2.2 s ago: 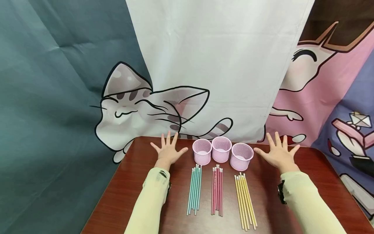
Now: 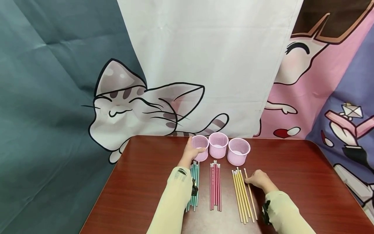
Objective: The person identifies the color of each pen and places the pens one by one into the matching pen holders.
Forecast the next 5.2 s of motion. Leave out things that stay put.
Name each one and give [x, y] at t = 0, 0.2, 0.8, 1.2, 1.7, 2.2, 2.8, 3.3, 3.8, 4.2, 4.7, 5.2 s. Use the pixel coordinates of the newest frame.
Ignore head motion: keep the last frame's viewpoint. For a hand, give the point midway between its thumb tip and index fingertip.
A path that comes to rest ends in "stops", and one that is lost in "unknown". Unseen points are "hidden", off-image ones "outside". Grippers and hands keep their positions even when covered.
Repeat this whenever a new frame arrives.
yellow pencil: [251, 194] [251, 194] [250, 189] [252, 187] [255, 180] [257, 165] [252, 150] [251, 141] [249, 134] [247, 133] [247, 132] [246, 139]
right hand: [250, 184] [250, 183] [249, 181] [250, 177] [253, 170] [255, 154] [253, 139] [252, 133] [251, 126] [250, 126] [250, 128] [252, 134]

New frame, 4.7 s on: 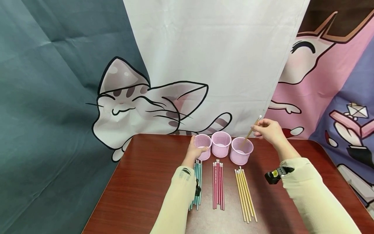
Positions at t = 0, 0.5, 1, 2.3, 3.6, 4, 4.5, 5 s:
yellow pencil: [251, 131] [250, 138] [252, 142] [250, 146] stops
right hand: [255, 127] [256, 134] [259, 138] [257, 142] [253, 170] [249, 179] stops

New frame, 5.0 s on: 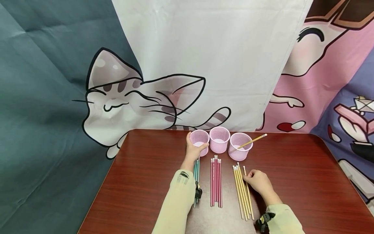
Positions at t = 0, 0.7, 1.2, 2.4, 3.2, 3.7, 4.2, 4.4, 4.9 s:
yellow pencil: [248, 192] [249, 192] [249, 190] [254, 176] [256, 161] [259, 142] [262, 135] [261, 134] [258, 136]
right hand: [247, 180] [247, 180] [249, 178] [256, 160] [262, 146] [271, 130] [275, 124] [276, 124] [272, 129]

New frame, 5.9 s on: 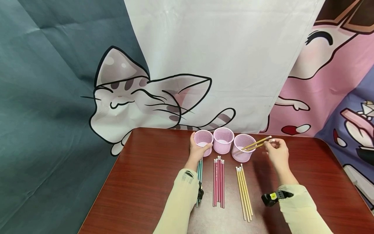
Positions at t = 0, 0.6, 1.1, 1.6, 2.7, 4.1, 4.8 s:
right hand: [268, 142] [266, 143] [266, 143] [265, 143] [249, 172] [247, 178] [250, 175]

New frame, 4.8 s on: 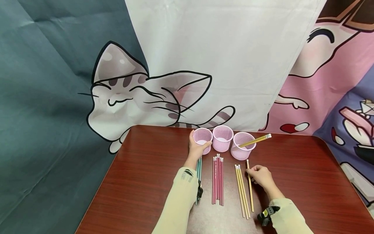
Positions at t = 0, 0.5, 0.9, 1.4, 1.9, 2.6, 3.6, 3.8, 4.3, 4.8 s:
yellow pencil: [250, 185] [250, 184] [250, 180] [255, 171] [257, 163] [260, 148] [263, 129] [261, 131] [257, 141] [256, 143]
right hand: [249, 173] [248, 170] [249, 165] [256, 156] [260, 148] [263, 134] [269, 122] [268, 124] [262, 139] [261, 144]

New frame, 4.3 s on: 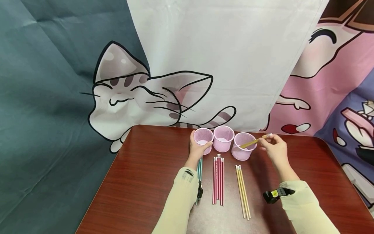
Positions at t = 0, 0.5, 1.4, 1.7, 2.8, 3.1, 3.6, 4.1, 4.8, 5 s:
yellow pencil: [245, 192] [245, 192] [245, 192] [245, 192] [245, 191] [247, 191] [248, 191] [253, 189] [254, 185] [253, 184]
right hand: [263, 139] [262, 144] [263, 149] [253, 162] [245, 178] [246, 178] [247, 178] [251, 176] [249, 172] [248, 169]

